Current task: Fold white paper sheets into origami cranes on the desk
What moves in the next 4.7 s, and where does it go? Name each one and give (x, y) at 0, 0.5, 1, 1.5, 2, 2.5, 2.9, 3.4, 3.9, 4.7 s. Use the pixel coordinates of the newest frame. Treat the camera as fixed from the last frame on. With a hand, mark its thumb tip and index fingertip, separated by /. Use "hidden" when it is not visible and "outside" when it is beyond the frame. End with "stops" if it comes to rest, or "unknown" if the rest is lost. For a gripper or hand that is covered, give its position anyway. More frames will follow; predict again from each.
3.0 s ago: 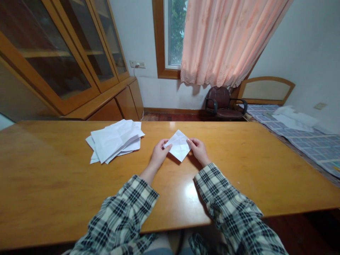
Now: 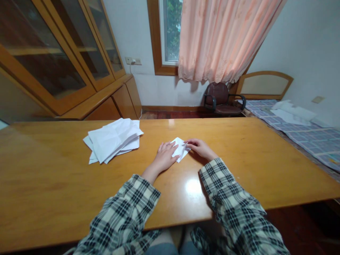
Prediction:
right hand: (186, 145)/(183, 144) (183, 145)/(183, 143) (182, 145)/(182, 144) (181, 145)/(181, 144) (184, 145)/(184, 143) (180, 148)/(186, 146) (180, 150)/(188, 147) (183, 144)/(190, 146) (184, 142)/(190, 145) (185, 142)/(185, 143)

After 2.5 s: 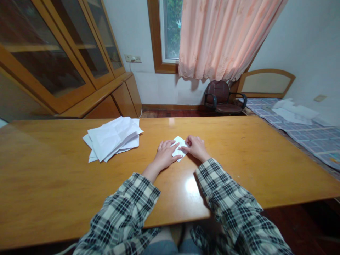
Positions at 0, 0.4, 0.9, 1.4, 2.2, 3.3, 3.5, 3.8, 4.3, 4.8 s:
left hand: (181, 156)/(180, 145) (181, 157)/(180, 144) (182, 157)/(180, 144) (181, 158)/(180, 144) (182, 158)/(179, 144) (160, 144)/(165, 146) (160, 145)/(166, 145) (165, 144)/(168, 142) (169, 146)/(172, 142) (172, 144)/(173, 142)
right hand: (180, 147)/(186, 144) (180, 148)/(188, 146) (183, 143)/(190, 145) (184, 140)/(190, 144) (185, 141)/(185, 142) (181, 148)/(181, 147) (181, 148)/(181, 147) (181, 149)/(180, 147) (180, 150)/(177, 148) (179, 152)/(177, 150)

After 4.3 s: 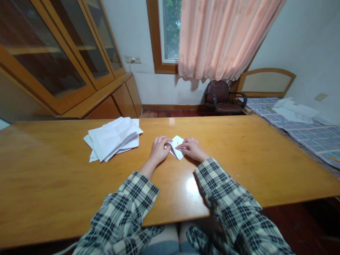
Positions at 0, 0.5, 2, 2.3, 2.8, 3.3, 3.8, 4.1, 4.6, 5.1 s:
left hand: (169, 145)/(172, 142) (172, 144)/(173, 142) (177, 150)/(174, 140) (177, 148)/(174, 140) (172, 140)/(172, 141) (170, 142)/(172, 143) (170, 143)/(170, 145) (172, 146)/(169, 146) stops
right hand: (180, 149)/(177, 148) (178, 152)/(176, 150) (177, 156)/(181, 148) (175, 157)/(181, 148) (176, 158)/(179, 149) (176, 157)/(175, 148) (176, 156)/(174, 149) (177, 154)/(177, 148) stops

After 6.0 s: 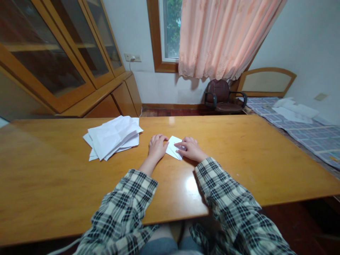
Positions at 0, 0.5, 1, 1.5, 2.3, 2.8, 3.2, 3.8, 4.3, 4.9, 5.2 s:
left hand: (168, 143)/(167, 140) (168, 141)/(169, 140) (174, 147)/(172, 141) (174, 146)/(173, 141) (174, 143)/(173, 140) (167, 145)/(171, 141) (167, 146)/(174, 144) (172, 146)/(173, 143) (171, 145)/(173, 143) (170, 145)/(173, 142) (172, 151)/(173, 144)
right hand: (176, 151)/(175, 145) (177, 150)/(176, 143) (178, 147)/(178, 141) (180, 145)/(178, 141) (184, 142)/(182, 141) (187, 143)/(184, 141) (185, 141)/(181, 142) (184, 143)/(182, 142) (186, 142)/(183, 142) (178, 152)/(179, 149) (180, 153)/(179, 149)

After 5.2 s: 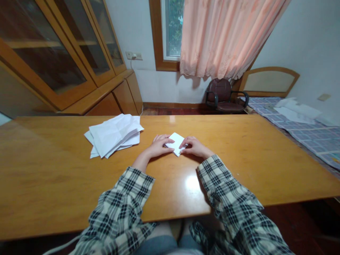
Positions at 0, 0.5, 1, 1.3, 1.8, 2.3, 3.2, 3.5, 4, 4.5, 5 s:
left hand: (172, 149)/(174, 143) (173, 153)/(174, 143) (172, 153)/(174, 144) (172, 152)/(174, 144) (171, 151)/(174, 143) (169, 149)/(173, 144) (169, 143)/(170, 141) (171, 140)/(170, 141) (170, 139)/(171, 140) (172, 138)/(173, 139) (173, 137)/(174, 140)
right hand: (181, 152)/(180, 148) (181, 150)/(180, 148) (181, 150)/(180, 148) (180, 149)/(180, 148) (181, 149)/(180, 148) (181, 149)/(180, 147) (187, 145)/(180, 140) (184, 142)/(183, 140) (185, 139)/(186, 142) (185, 137)/(187, 142) (185, 136)/(184, 139)

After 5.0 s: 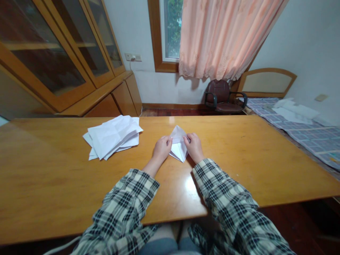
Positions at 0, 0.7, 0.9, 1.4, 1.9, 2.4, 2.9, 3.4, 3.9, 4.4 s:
left hand: (172, 138)/(173, 141) (169, 138)/(171, 141) (170, 138)/(171, 141) (170, 138)/(172, 141) (170, 138)/(172, 140) (169, 135)/(171, 140) (166, 137)/(170, 135) (168, 137)/(173, 135) stops

